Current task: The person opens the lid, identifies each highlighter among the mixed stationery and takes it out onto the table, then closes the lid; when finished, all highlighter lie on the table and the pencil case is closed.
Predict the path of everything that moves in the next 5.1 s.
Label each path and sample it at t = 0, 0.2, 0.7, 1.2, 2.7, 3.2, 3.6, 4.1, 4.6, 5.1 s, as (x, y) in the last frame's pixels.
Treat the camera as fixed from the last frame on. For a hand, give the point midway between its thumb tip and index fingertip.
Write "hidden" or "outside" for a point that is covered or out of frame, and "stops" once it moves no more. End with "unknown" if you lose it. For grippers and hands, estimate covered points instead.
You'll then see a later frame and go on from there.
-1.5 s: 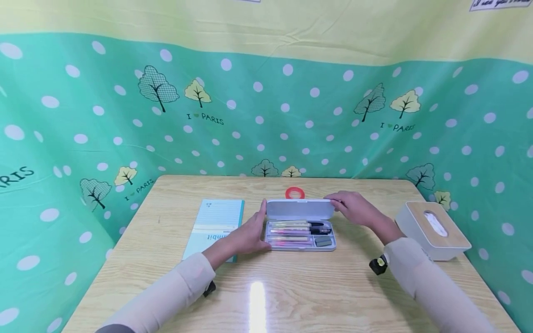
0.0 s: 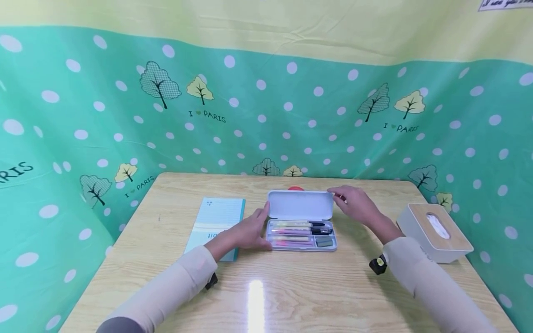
pale yellow highlighter: (291, 223) (291, 223) (291, 223) (291, 223) (306, 220) (320, 216) (335, 216) (352, 219) (355, 226) (356, 225)
right hand: (328, 195) (321, 204) (308, 219) (305, 225) (318, 223) (332, 218) (349, 220) (367, 224) stops

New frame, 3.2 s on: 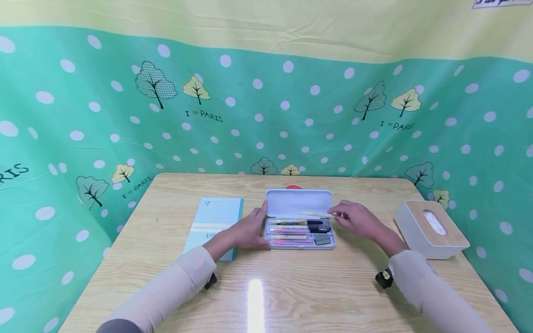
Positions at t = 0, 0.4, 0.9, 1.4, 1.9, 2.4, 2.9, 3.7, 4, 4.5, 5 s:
pale yellow highlighter: (318, 215) (333, 215) (349, 218) (352, 224) stops
right hand: (330, 217) (346, 218) (365, 222) (367, 225) (367, 224) (366, 224) (352, 214) (317, 215) (308, 217) (299, 220) (299, 222)

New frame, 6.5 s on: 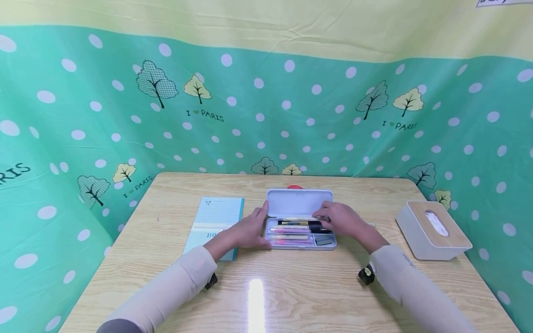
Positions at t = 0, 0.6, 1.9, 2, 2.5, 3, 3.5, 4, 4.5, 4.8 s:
pale yellow-green highlighter: (304, 218) (324, 219) (354, 228) stops
right hand: (315, 221) (336, 221) (368, 231) (369, 231) (369, 231) (371, 231) (369, 227) (351, 222) (330, 220) (320, 221)

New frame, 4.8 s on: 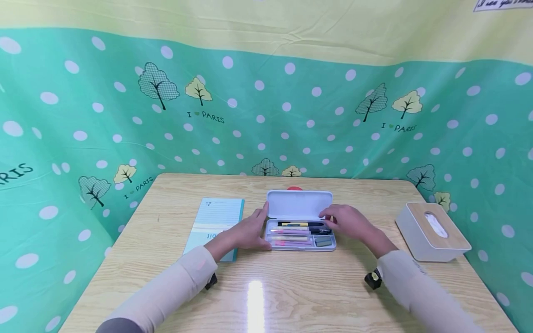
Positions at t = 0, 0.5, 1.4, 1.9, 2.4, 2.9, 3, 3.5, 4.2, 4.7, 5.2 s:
pale orange highlighter: (290, 228) (290, 228) (290, 228) (291, 227) (298, 226) (308, 224) (311, 224) (326, 223) (347, 224) (353, 229) (356, 233)
right hand: (320, 222) (305, 225) (300, 230) (303, 231) (310, 228) (322, 227) (324, 227) (339, 225) (360, 228) (368, 232) (369, 234)

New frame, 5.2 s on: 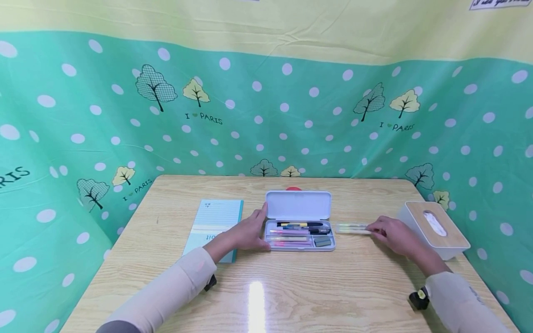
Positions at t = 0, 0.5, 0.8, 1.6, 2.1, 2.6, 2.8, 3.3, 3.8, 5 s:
pink-purple highlighter: (290, 232) (290, 232) (290, 232) (290, 232) (290, 232) (290, 232) (290, 232) (290, 232) (290, 232) (319, 225)
right hand: (368, 234) (369, 235) (370, 234) (352, 224) (326, 223) (309, 229) (303, 231) (300, 235) (300, 235) (330, 228)

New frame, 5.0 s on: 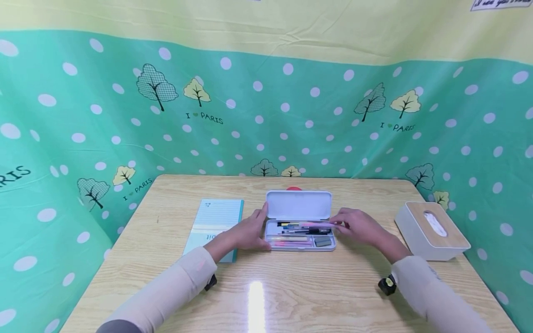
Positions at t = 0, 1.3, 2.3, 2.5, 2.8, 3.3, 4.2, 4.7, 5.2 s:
pink-purple highlighter: (319, 225) (350, 231) (357, 235) stops
right hand: (331, 228) (364, 234) (370, 239) (371, 239) (372, 239) (362, 230) (325, 231) (307, 238) (297, 242)

